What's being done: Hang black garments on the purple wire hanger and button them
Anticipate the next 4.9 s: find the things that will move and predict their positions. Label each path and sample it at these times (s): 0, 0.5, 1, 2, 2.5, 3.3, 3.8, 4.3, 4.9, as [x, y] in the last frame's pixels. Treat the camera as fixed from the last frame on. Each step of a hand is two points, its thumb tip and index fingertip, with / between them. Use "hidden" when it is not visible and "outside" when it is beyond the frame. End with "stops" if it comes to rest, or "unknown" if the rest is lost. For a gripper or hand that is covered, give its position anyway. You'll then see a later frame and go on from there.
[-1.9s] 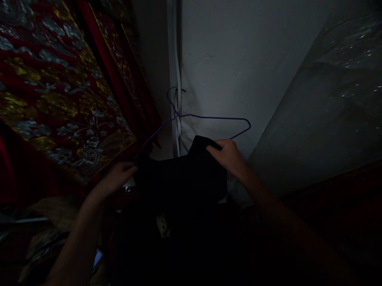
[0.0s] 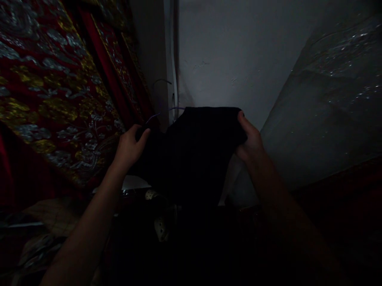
black short-sleeved garment: [194, 171] [167, 224] [174, 175] [169, 179] [170, 182] [175, 189] [178, 193] [164, 192] [179, 225]
purple wire hanger: [170, 123] [141, 161] [198, 131] [173, 133] stops
left hand: [148, 130]/[146, 132] [168, 147]/[171, 155] unknown
right hand: [238, 113]/[216, 119] [180, 185]/[178, 155] [212, 158]/[218, 137] [180, 193]/[181, 204] [179, 198]/[183, 210] [186, 144]/[188, 152] [178, 142]/[178, 151] [178, 185]/[179, 192] [175, 198]/[177, 187]

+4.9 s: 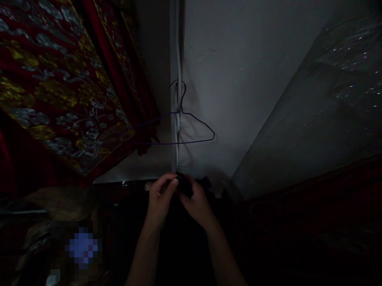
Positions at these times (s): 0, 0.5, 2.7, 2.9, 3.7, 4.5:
black short-sleeved garment: [181, 214] [188, 194] [209, 170] [208, 194] [183, 191] [181, 176]
purple wire hanger: [178, 127] [178, 127] [194, 114] [172, 133] [159, 145] [176, 125]
left hand: [175, 178]/[176, 179] [176, 188]/[174, 192] [149, 125]/[151, 120] [153, 123]/[169, 129] [145, 135]/[143, 129] [175, 181]/[168, 172]
right hand: [177, 190]/[179, 179] [194, 141]/[187, 141] unknown

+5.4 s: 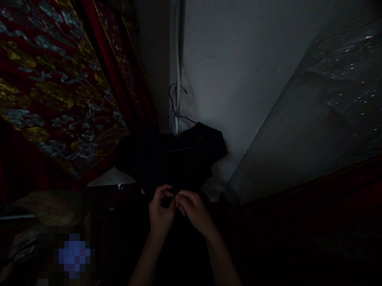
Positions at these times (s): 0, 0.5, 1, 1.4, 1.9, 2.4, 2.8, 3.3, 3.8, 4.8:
black short-sleeved garment: [175, 179] [173, 179] [175, 180] [174, 181] [179, 185] [164, 184] [178, 209] [190, 207] [175, 194] [176, 189]
left hand: [174, 198]/[170, 191] [179, 200]/[177, 194] [175, 200]/[177, 201] [180, 197]/[178, 200] [176, 140]/[178, 139] [111, 161]/[112, 170] [154, 174]/[156, 174] [178, 187]/[180, 189] [150, 188]/[146, 195] [146, 129]/[151, 126]
right hand: [177, 195]/[178, 205] [176, 188]/[181, 199] [179, 192]/[179, 204] [185, 138]/[182, 145] [180, 139]/[176, 150] [175, 180]/[173, 191] [182, 187]/[185, 180] [196, 168]/[185, 163] [187, 143]/[194, 152] [211, 145]/[212, 133]

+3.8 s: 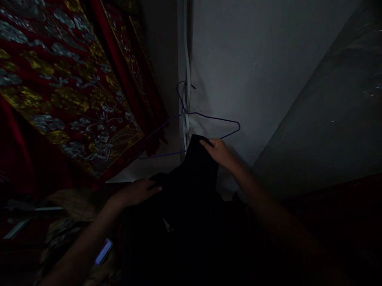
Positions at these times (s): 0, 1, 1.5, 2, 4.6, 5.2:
black short-sleeved garment: [188, 195] [189, 190] [198, 177] [193, 175] [200, 174] [186, 186]
purple wire hanger: [186, 129] [189, 130] [187, 124] [182, 124] [212, 106] [191, 124]
left hand: [162, 189]/[159, 195] [157, 129]/[161, 126] [153, 124]/[155, 123] [149, 131]/[151, 132] unknown
right hand: [199, 142]/[207, 151] [225, 144]/[226, 130] [235, 112]/[228, 126] [238, 134]/[219, 144] [241, 134]/[245, 107] [230, 150]/[226, 121]

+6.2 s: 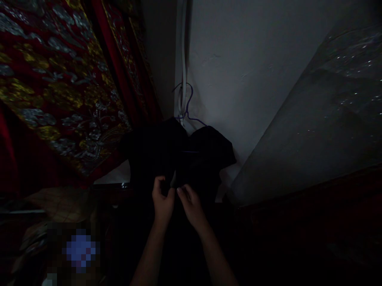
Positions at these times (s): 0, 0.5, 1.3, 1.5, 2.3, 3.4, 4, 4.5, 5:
black short-sleeved garment: [177, 179] [179, 179] [182, 183] [183, 181] [185, 174] [202, 182] [182, 187] [177, 224] [187, 216]
left hand: [170, 188]/[165, 180] [172, 194]/[171, 192] [182, 192]/[182, 194] [183, 192]/[182, 194] [120, 127]/[124, 130] unknown
right hand: [177, 189]/[178, 193] [174, 199]/[172, 201] [189, 165]/[187, 173] [193, 135]/[190, 143] [187, 177]/[186, 187] [191, 192]/[189, 200] [189, 191]/[189, 202] [179, 207]/[176, 196] [192, 203]/[193, 197]

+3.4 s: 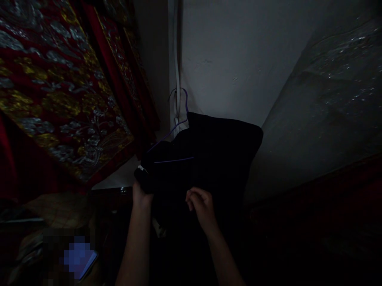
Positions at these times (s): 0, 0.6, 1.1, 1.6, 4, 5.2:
black short-sleeved garment: [200, 183] [180, 189] [176, 225] [186, 217] [197, 178] [198, 206]
purple wire hanger: [184, 133] [184, 133] [184, 133] [184, 133] [182, 130] [171, 141]
right hand: [189, 193]/[188, 202] [188, 193]/[187, 204] [178, 209]/[175, 198] [190, 204]/[191, 198] [241, 131]/[226, 140] [212, 259]/[202, 237]

